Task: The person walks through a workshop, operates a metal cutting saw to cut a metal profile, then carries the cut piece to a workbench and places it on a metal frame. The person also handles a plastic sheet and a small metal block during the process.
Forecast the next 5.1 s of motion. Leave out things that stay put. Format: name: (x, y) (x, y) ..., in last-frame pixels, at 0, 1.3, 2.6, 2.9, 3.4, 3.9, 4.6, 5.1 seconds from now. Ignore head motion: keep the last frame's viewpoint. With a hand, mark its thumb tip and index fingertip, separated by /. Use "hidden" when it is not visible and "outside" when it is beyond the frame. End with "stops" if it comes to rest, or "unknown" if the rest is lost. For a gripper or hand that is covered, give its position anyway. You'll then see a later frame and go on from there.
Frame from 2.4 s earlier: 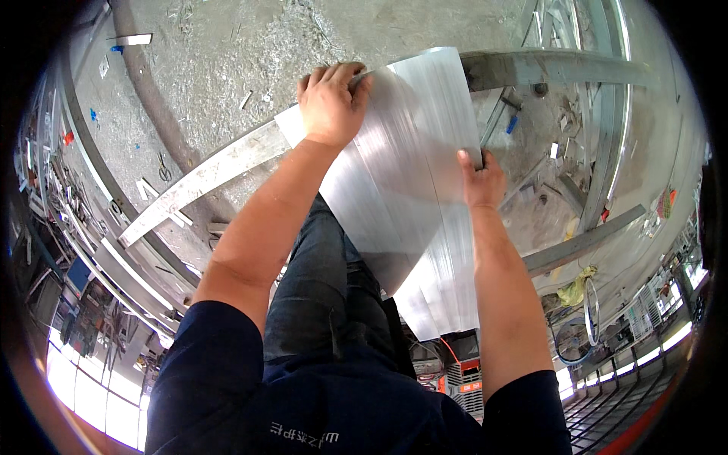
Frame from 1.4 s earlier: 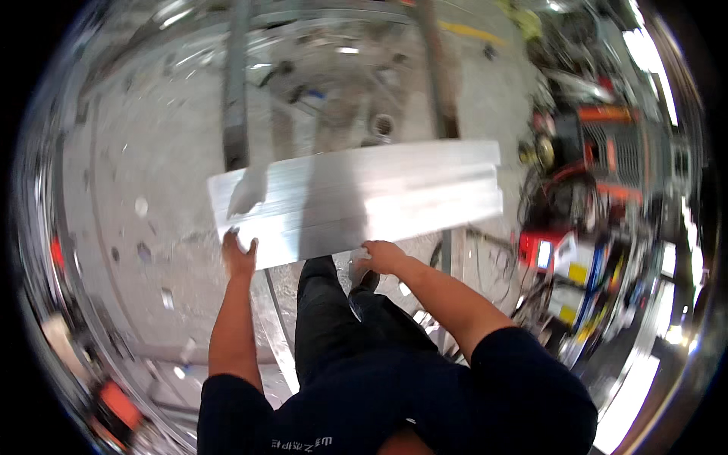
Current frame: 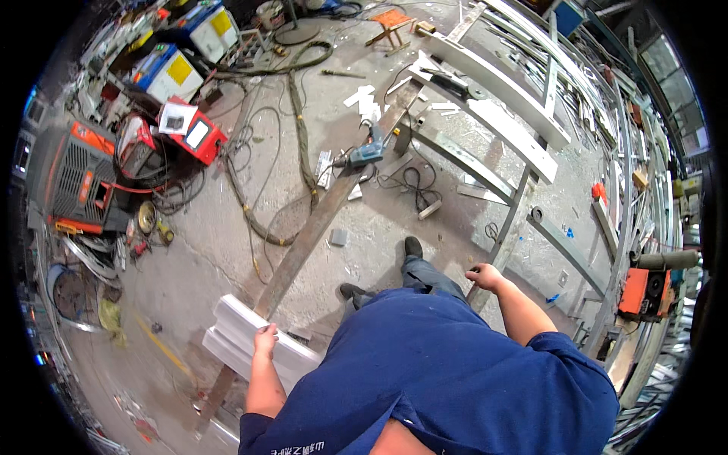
bunch of flat metal strips: (367, 108) (367, 108) (367, 108) (367, 108) (367, 108) (367, 107) (358, 104) (362, 94)
left hand: (273, 324)/(273, 326) (324, 191)/(318, 195) (362, 113)/(357, 118) (372, 118)/(365, 122) (381, 117)/(363, 110) (374, 121)/(365, 113) (359, 115)/(354, 115) (360, 98)/(359, 99)
right hand: (466, 276)/(471, 275) (494, 195)/(495, 204) (406, 94)/(407, 90) stops

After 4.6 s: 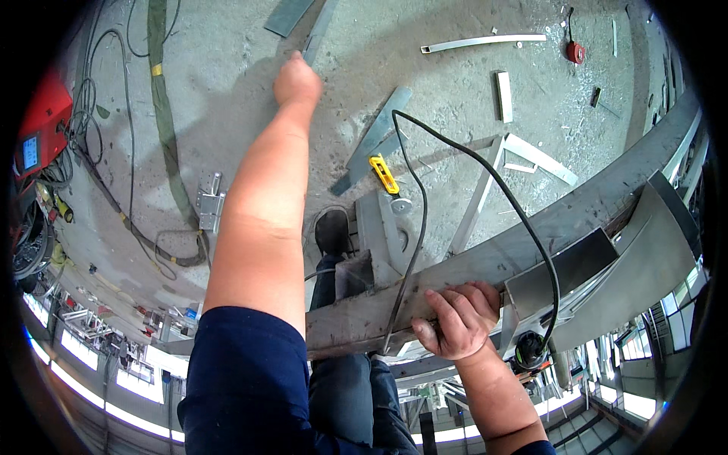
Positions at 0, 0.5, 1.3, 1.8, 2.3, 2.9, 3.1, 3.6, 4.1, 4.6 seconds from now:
bunch of flat metal strips: (315, 40) (311, 67) outside (264, 449) (225, 402) (213, 381) (214, 376) (213, 391) stops
left hand: (308, 70)/(298, 62) (308, 62)/(307, 59) outside (268, 441)/(268, 433) (234, 396)/(237, 392) (227, 375)/(228, 374) (230, 370)/(230, 369) (241, 387)/(237, 381) (247, 391)/(244, 384) (208, 400)/(204, 386)
right hand: (413, 317)/(431, 295) (418, 301)/(429, 286) (421, 317)/(446, 270) (463, 364)/(470, 356) (400, 415)/(411, 407) (354, 432)/(363, 426) (354, 434)/(365, 428) (375, 406)/(382, 398) (410, 398)/(415, 387) (414, 416)/(415, 409)

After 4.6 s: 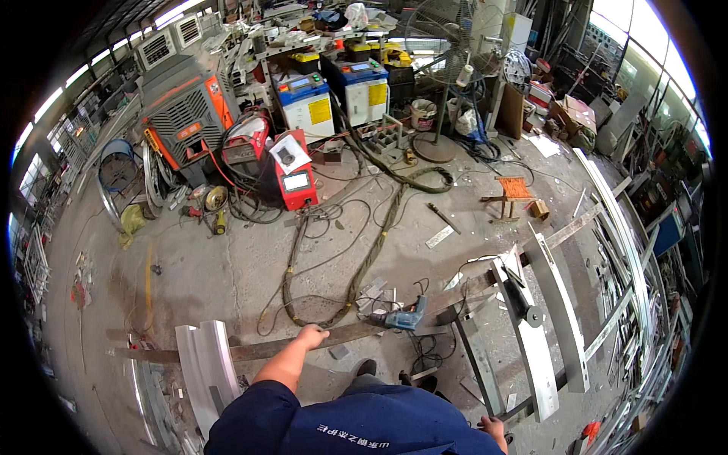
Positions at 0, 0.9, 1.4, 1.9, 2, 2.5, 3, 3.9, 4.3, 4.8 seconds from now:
pair of long narrow metal strips: (451, 285) (451, 285) (451, 285) (451, 285) (451, 285) (453, 286) (444, 268) (428, 239) (438, 250) (440, 244)
short galvanized metal plate: (439, 237) (439, 237) (439, 237) (439, 237) (439, 237) (439, 237) (439, 237) (438, 239) (449, 239) (456, 225)
left hand: (329, 334)/(322, 335) (372, 368)/(359, 364) (396, 335)/(388, 336) (431, 279)/(425, 279) (437, 279)/(431, 278) (455, 292)/(448, 285) (453, 292)/(451, 290) (428, 248)/(421, 245) (442, 250)/(439, 249) (444, 240)/(442, 239)
right hand: (483, 417)/(481, 420) (517, 394)/(514, 395) (523, 354)/(525, 358) (480, 273)/(483, 273) (477, 276)/(479, 277) (475, 280)/(478, 280) stops

